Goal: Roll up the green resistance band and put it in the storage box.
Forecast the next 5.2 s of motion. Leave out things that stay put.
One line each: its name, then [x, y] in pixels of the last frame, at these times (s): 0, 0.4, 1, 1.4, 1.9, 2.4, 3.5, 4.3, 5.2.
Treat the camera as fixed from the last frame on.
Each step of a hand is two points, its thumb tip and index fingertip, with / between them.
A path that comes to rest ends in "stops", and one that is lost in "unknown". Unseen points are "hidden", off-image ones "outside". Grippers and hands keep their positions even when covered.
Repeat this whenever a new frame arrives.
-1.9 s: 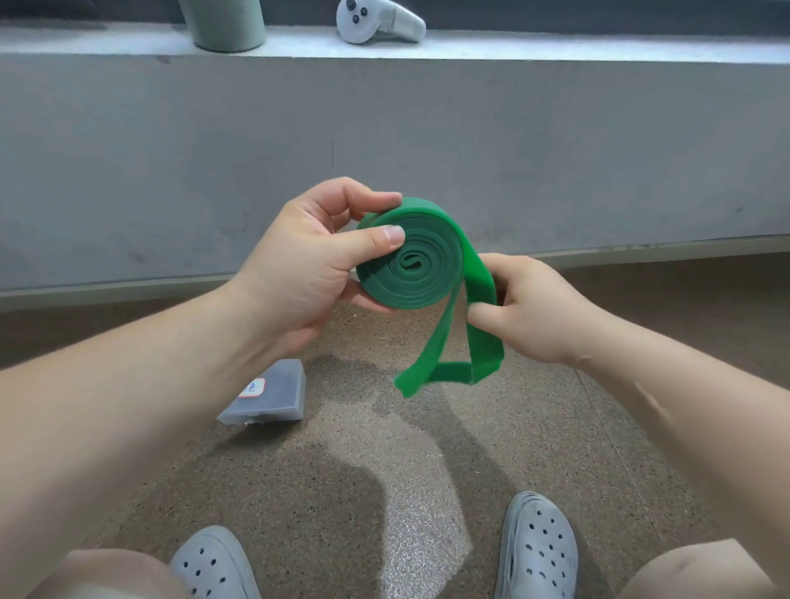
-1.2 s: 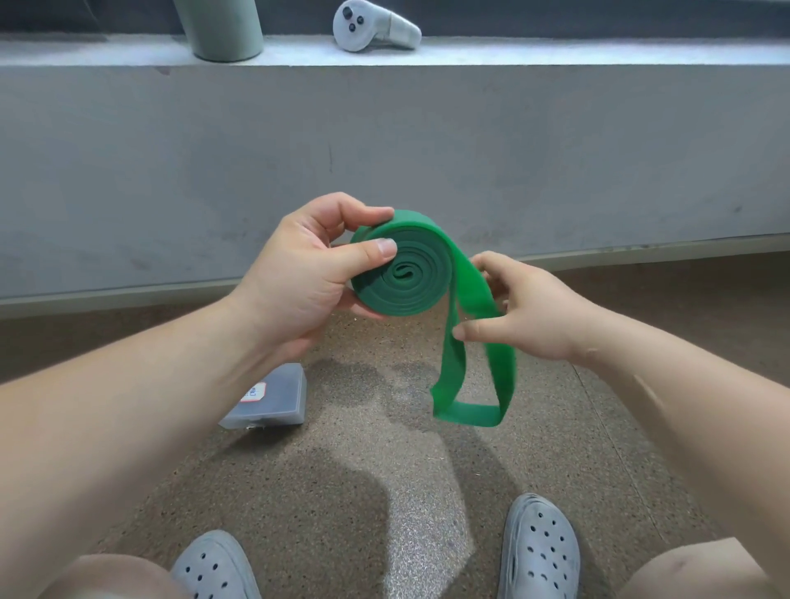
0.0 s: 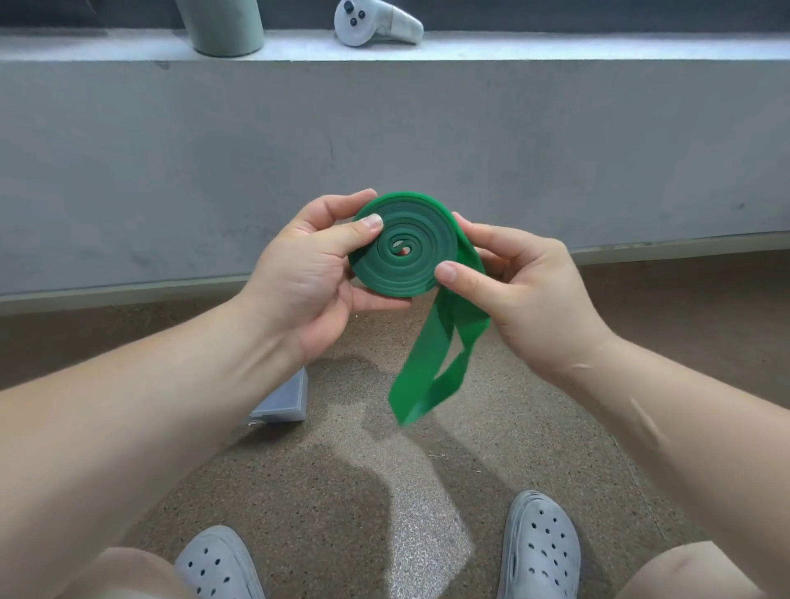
green resistance band: [402, 247] [435, 278] [416, 342] [366, 270] [316, 267] [301, 285] [354, 305] [396, 337] [416, 305]
left hand: [382, 224]/[378, 200] [412, 270]/[388, 260] [438, 321]/[448, 296] [366, 245]/[378, 220] [313, 242]/[324, 221] [299, 264]/[305, 247] [352, 280]/[367, 263] [405, 307]/[424, 258] [408, 280]/[409, 255]
right hand: [442, 272]/[446, 225] [465, 267]/[452, 226] [432, 323]/[466, 287] [479, 364]/[482, 340] [532, 356]/[526, 336] [514, 363]/[518, 335] [523, 368]/[529, 321] [462, 303]/[439, 288] [453, 272]/[441, 268]

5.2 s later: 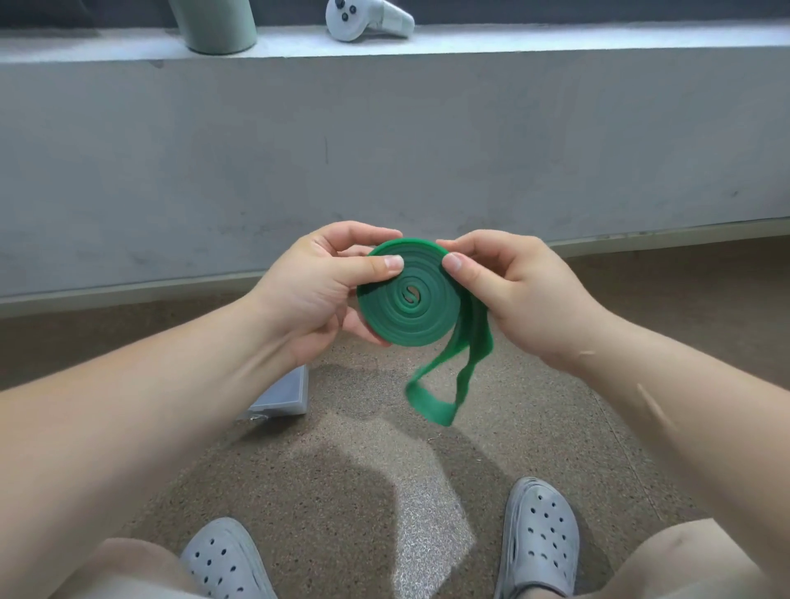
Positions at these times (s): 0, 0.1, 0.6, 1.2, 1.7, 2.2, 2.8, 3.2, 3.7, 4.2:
green resistance band: [411, 293] [415, 288] [421, 289] [412, 264] [405, 240] [419, 234] [424, 316] [426, 296] [417, 300] [408, 261]
left hand: [402, 268]/[402, 244] [404, 263]/[402, 239] [406, 262]/[404, 236] [389, 230]/[385, 217] [374, 208]/[363, 196] [387, 213]/[374, 205] [425, 294]/[439, 247] [409, 264]/[425, 244] [409, 278]/[423, 249] [396, 240]/[410, 203]
right hand: [446, 259]/[434, 257] [450, 251]/[440, 241] [458, 256]/[448, 237] [455, 249]/[458, 247] [451, 245]/[463, 241] [459, 231]/[476, 219] [441, 300]/[444, 258] [444, 272]/[465, 252] [445, 273]/[449, 258] [453, 256]/[446, 224]

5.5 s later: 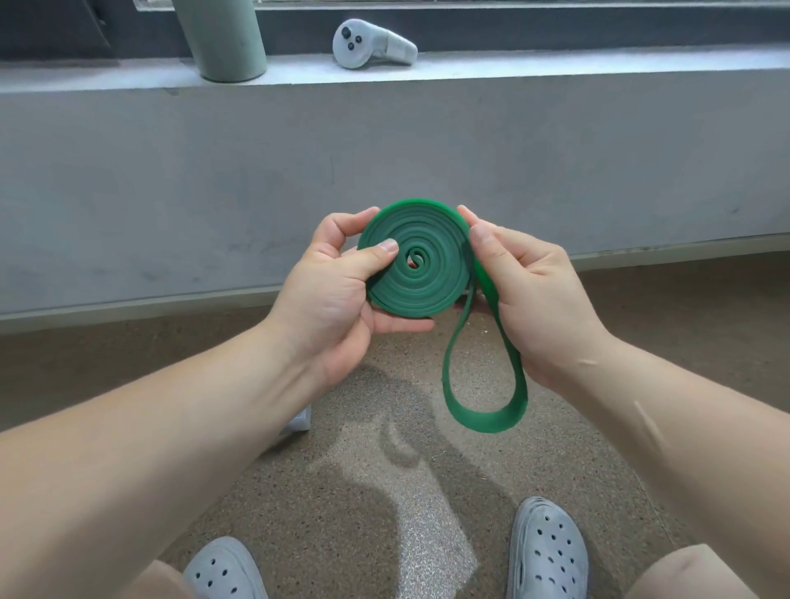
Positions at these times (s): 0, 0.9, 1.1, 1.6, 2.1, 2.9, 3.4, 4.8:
green resistance band: [416, 258] [439, 265] [433, 318] [424, 307] [419, 281] [403, 242] [441, 262] [431, 309]
left hand: [395, 242]/[384, 215] [406, 257]/[388, 258] [413, 287]/[419, 243] [401, 289]/[414, 259] [392, 268]/[398, 236] [373, 239]/[357, 210] [408, 268]/[388, 266] [403, 262]/[398, 260]
right hand: [473, 235]/[454, 216] [483, 248]/[472, 218] [465, 284]/[441, 265] [455, 271]/[464, 266] [459, 251]/[467, 248] [454, 253]/[459, 214] [478, 249]/[472, 198] [448, 276]/[441, 244]

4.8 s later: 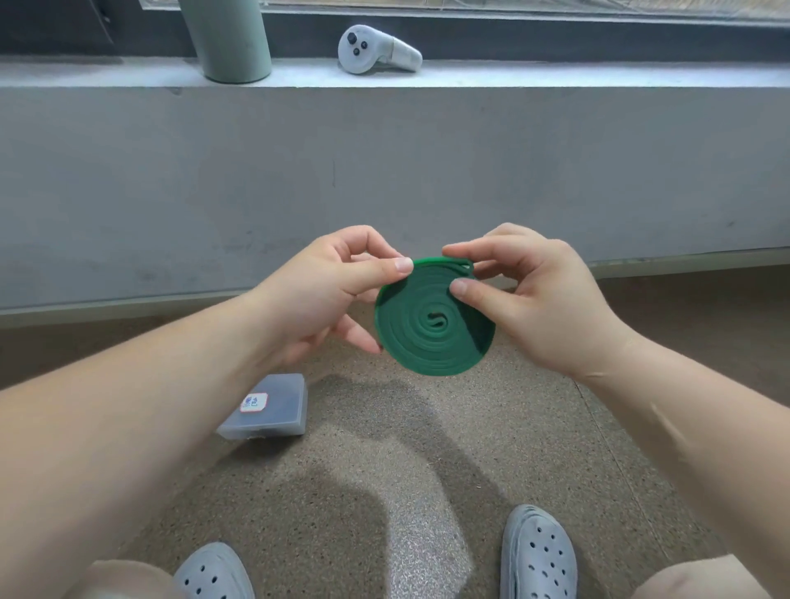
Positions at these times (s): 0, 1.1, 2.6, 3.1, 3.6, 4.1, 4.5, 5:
green resistance band: [434, 317] [395, 329] [216, 375] [234, 394] [280, 357] [430, 358] [418, 412] [419, 433]
clear plastic storage box with white insert: hidden hidden [131, 402] [149, 408] [166, 344] [348, 321] [366, 397] [370, 420]
left hand: [407, 269]/[402, 267] [383, 308]/[383, 278] [169, 353]/[165, 346] [170, 433]/[170, 370] [186, 364]/[171, 306] [368, 335]/[353, 288] [394, 409]/[364, 367] [399, 437]/[369, 391]
right hand: [452, 284]/[446, 252] [410, 273]/[415, 275] [223, 357]/[237, 353] [242, 375]/[253, 371] [286, 338]/[301, 337] [444, 348]/[457, 355] [432, 397]/[444, 402] [430, 420]/[442, 424]

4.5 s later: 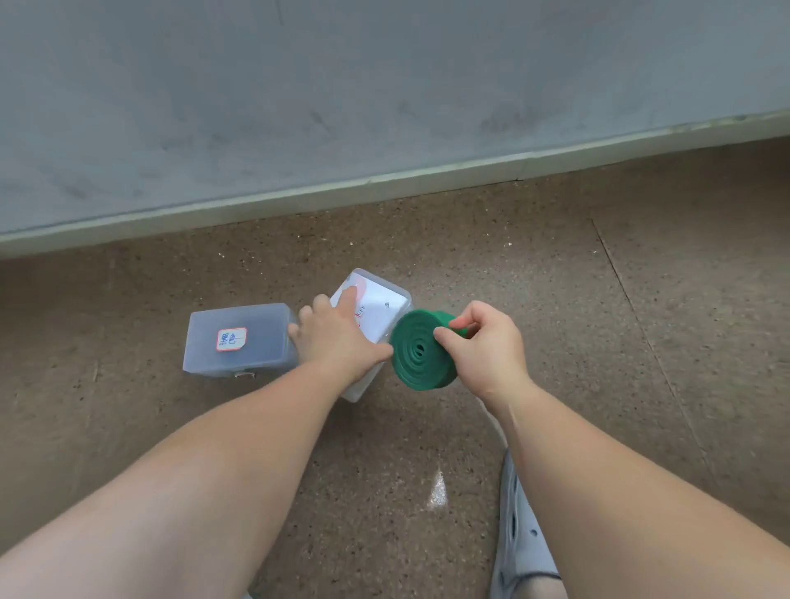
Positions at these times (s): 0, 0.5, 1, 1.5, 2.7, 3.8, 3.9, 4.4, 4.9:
green resistance band: [423, 350] [427, 371] [427, 372] [450, 367] [398, 312] [419, 385] [421, 382] [406, 390] [410, 393]
clear plastic storage box with white insert: [357, 332] [368, 354] [379, 357] [380, 355] [364, 352] [393, 375] [395, 374] [399, 383] [403, 377]
left hand: [393, 344]/[355, 293] [404, 373]/[366, 319] [399, 363]/[364, 319] [375, 335]/[373, 316] [371, 335]/[353, 297] [371, 316]/[366, 292] [375, 349]/[368, 326] [375, 425]/[372, 391] [410, 425]/[396, 393]
right hand: [441, 329]/[456, 336] [439, 355]/[455, 361] [433, 358]/[443, 362] [468, 351]/[478, 354] [420, 297]/[434, 303] [434, 365]/[450, 366] [434, 365]/[451, 367] [424, 364]/[434, 366] [430, 368]/[433, 371]

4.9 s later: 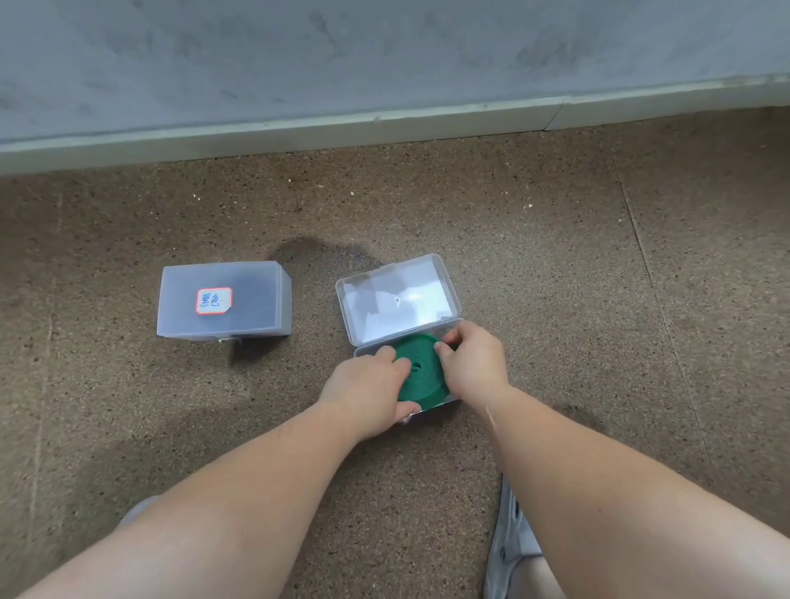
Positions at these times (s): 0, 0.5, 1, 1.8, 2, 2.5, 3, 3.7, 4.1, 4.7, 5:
clear plastic storage box with white insert: [407, 354] [407, 354] [407, 354] [414, 349] [414, 351] [422, 343] [423, 338] [408, 314] [408, 324] stops
left hand: [419, 404]/[402, 367] [415, 396]/[408, 363] [414, 389]/[406, 369] [404, 365]/[355, 305] [409, 333]/[373, 305] [378, 278]/[379, 335] [396, 390]/[401, 331] [404, 349]/[397, 287] [405, 358]/[397, 304] [401, 313]/[400, 300] [397, 303]/[397, 295]
right hand: [441, 342]/[445, 346] [430, 397]/[445, 342] [437, 385]/[450, 351] [434, 407]/[474, 302] [441, 405]/[464, 297] [450, 381]/[467, 349] [457, 343]/[471, 347] [442, 305]/[467, 302] [426, 350]/[428, 299] [437, 356]/[423, 326] [432, 351]/[421, 320]

